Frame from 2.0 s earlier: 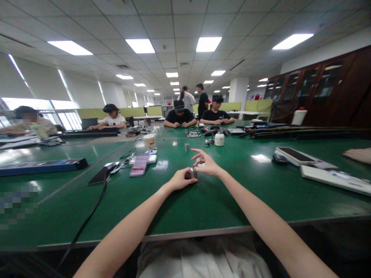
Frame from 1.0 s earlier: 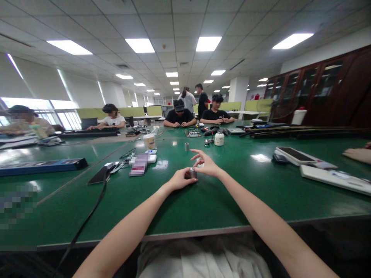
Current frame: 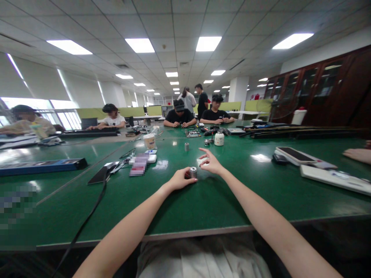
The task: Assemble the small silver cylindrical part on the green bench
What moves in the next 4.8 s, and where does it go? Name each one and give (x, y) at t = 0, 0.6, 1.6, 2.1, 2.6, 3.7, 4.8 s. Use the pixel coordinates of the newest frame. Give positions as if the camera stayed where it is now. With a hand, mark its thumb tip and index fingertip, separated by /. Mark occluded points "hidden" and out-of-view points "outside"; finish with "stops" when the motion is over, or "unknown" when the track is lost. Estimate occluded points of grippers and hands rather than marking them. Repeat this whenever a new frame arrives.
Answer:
right hand: (201, 167)/(199, 149) (205, 161)/(208, 167) (193, 164)/(193, 164) (191, 169)/(190, 168) (191, 168)/(191, 167) (194, 165)/(195, 166) (201, 168)/(201, 168)

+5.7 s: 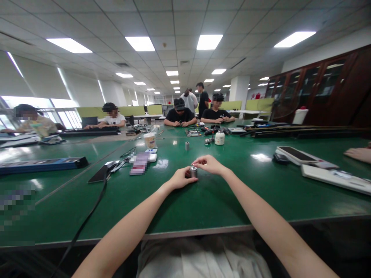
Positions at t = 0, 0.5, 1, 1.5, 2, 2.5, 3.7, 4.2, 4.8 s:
tiny dark metal insert: (193, 164) (193, 164) (195, 159) (203, 170) (201, 170) (196, 159) (193, 166) (202, 168) (194, 165)
right hand: (194, 165)/(191, 166) (194, 164)/(191, 163) (196, 160)/(195, 160) (203, 170)/(203, 167) (201, 170)/(201, 169) (196, 159)/(195, 158) (194, 166)/(193, 166) (200, 168)/(202, 168) (194, 165)/(194, 165)

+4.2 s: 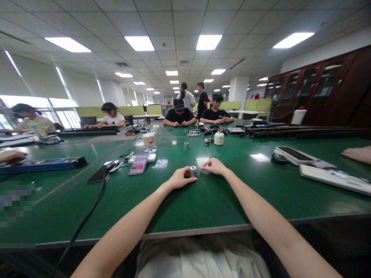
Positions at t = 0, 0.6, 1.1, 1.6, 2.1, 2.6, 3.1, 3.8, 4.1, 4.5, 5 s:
tiny dark metal insert: (201, 168) (193, 165) (194, 163) (200, 168) (193, 164) (193, 166) (192, 166) (199, 169) (194, 165) stops
right hand: (200, 168)/(201, 167) (193, 164)/(193, 165) (194, 162)/(193, 162) (198, 168)/(199, 167) (194, 164)/(193, 164) (193, 167)/(193, 166) (192, 165)/(192, 165) (199, 169)/(199, 168) (194, 165)/(193, 165) (192, 163)/(194, 167) (192, 166)/(192, 166)

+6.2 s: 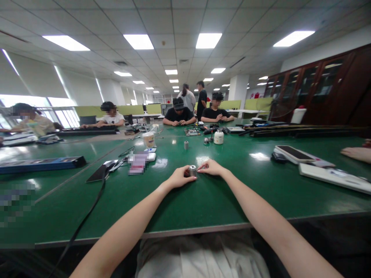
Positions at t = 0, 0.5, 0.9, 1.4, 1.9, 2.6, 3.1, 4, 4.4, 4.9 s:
tiny dark metal insert: (198, 171) (192, 164) (192, 166) (192, 166) (192, 165) (192, 165) (192, 166) (198, 167) (197, 164) (192, 165)
right hand: (198, 171)/(198, 170) (193, 165)/(191, 164) (192, 166)/(190, 165) (193, 166)/(193, 166) (193, 166)/(192, 166) (194, 167)/(194, 166) (192, 168)/(192, 165) (198, 168)/(198, 167) (196, 164)/(196, 164) (192, 165)/(192, 165)

